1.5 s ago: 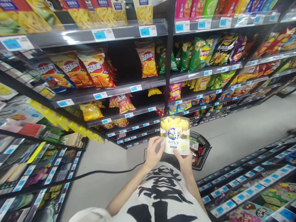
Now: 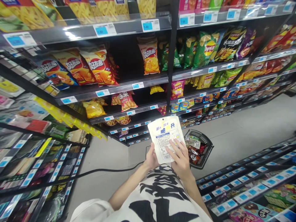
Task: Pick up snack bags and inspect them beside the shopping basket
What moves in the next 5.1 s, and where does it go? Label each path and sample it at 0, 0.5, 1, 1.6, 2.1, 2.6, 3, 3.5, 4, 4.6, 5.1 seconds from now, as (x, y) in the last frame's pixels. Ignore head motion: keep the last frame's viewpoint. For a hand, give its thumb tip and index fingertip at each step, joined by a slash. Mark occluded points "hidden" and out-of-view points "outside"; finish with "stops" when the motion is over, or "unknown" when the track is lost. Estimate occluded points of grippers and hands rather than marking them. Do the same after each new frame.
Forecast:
white and yellow fries pouch: (167, 139) (166, 138) (166, 138) (166, 139) (175, 142) (175, 134) (174, 134) stops
left hand: (153, 142)/(166, 139) (153, 142)/(167, 139) (153, 142)/(166, 139) (153, 142)/(167, 139) (169, 156)/(173, 142) (170, 146)/(170, 139) (166, 142)/(165, 139) stops
right hand: (175, 155)/(165, 148) (173, 154)/(165, 146) (172, 154)/(165, 146) (170, 154)/(167, 146) (172, 155)/(181, 144) (182, 147)/(181, 138) (179, 146)/(178, 140) stops

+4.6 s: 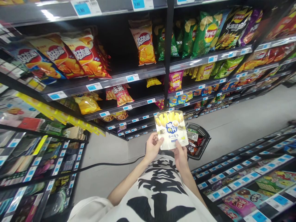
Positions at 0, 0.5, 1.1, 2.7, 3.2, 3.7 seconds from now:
white and yellow fries pouch: (171, 129) (170, 130) (171, 130) (170, 131) (173, 137) (169, 135)
left hand: (163, 138)/(161, 134) (163, 138)/(161, 134) (163, 138)/(161, 134) (164, 141)/(162, 136) (173, 154)/(179, 149) (153, 130)/(153, 123)
right hand: (176, 141)/(176, 135) (176, 141)/(176, 134) (176, 141)/(176, 135) (179, 138)/(175, 134) (174, 141)/(169, 138) (176, 143)/(180, 139)

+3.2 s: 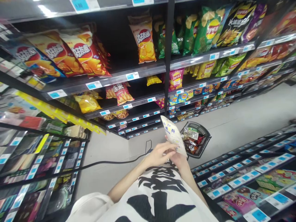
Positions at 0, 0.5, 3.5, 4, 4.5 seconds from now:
white and yellow fries pouch: (173, 136) (170, 133) (146, 143) stops
left hand: (173, 153)/(179, 147) (153, 129)/(153, 121) unknown
right hand: (175, 140)/(170, 136) (176, 142)/(180, 137) (146, 144)/(147, 143) stops

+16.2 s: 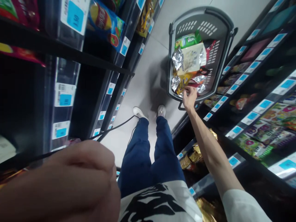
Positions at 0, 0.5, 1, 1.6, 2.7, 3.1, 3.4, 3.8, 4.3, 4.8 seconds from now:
bright yellow fries pouch: (185, 81) (187, 83) (184, 132) outside hidden hidden hidden hidden hidden hidden
right hand: (185, 91)/(185, 88) (185, 92)/(188, 86) (195, 141)/(194, 139) unknown

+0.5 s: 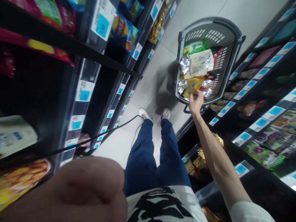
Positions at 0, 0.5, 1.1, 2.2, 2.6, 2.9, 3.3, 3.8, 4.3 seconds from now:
bright yellow fries pouch: (193, 86) (189, 133) outside hidden hidden hidden hidden hidden hidden
right hand: (191, 95)/(194, 90) (200, 142)/(199, 140) unknown

